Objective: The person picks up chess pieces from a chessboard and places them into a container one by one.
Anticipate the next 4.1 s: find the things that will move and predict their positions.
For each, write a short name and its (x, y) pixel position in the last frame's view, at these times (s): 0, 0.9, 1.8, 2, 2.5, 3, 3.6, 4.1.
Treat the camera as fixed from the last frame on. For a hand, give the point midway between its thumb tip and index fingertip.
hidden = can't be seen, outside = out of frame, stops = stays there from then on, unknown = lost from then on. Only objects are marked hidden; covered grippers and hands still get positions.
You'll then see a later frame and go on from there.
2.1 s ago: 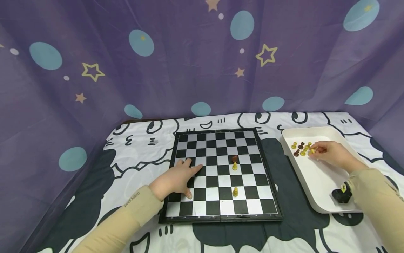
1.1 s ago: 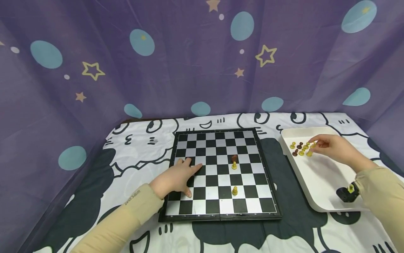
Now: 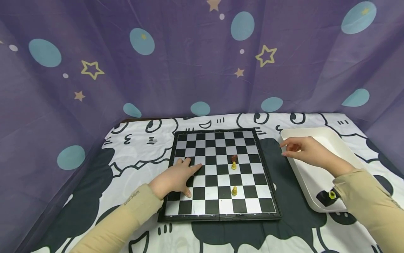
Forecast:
dark brown chess piece: (234, 158) (234, 158) (234, 158) (234, 158) (234, 158) (234, 157) (235, 157) (243, 155)
right hand: (277, 151) (249, 153) (231, 157) (229, 158) (229, 159) (229, 159) (231, 155) (239, 154)

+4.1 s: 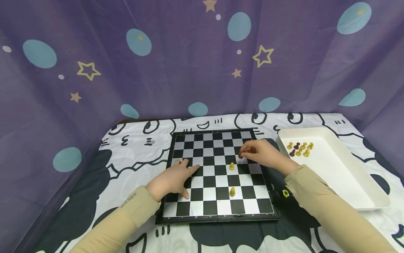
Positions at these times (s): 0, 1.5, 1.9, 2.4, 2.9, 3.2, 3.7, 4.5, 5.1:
dark brown chess piece: (241, 155) (291, 140) (313, 137) (319, 145) (317, 150) stops
right hand: (237, 155) (289, 138) (309, 135) (315, 143) (313, 150) (311, 151) (311, 152) (313, 146) (308, 144)

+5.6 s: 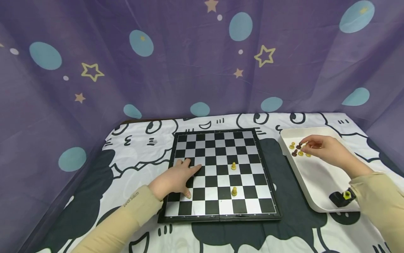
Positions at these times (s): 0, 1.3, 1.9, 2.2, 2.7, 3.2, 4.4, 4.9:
yellow chess pawn: (234, 166) (234, 166) (234, 166) (234, 166) (233, 166) (233, 164) (253, 161) (278, 149)
right hand: (296, 147) (242, 157) (231, 164) (230, 165) (230, 166) (229, 164) (250, 160) (275, 148)

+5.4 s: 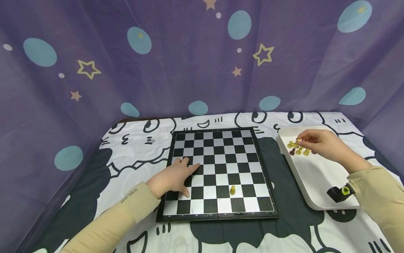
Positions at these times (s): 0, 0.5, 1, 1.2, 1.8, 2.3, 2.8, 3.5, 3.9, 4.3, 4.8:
yellow chess pawn: (296, 144) (299, 151) (297, 157) stops
right hand: (293, 143) (296, 151) (294, 156) (292, 157) (292, 158) (292, 158) (295, 154) (288, 149) (276, 153) (261, 161) (247, 169)

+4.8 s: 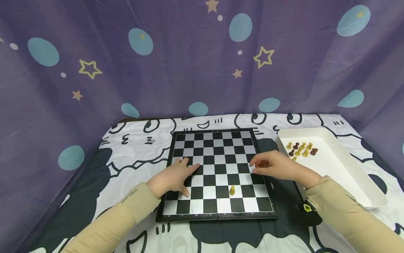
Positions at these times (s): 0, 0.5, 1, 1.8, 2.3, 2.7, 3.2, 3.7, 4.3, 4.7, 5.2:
yellow chess pawn: (232, 190) (232, 190) (232, 190) (232, 190) (231, 185) (236, 173) (249, 164) (272, 149) (297, 143) (303, 149) (302, 154)
right hand: (247, 170) (234, 180) (228, 188) (228, 193) (226, 187) (231, 175) (245, 166) (269, 152) (292, 145) (297, 150) (298, 156)

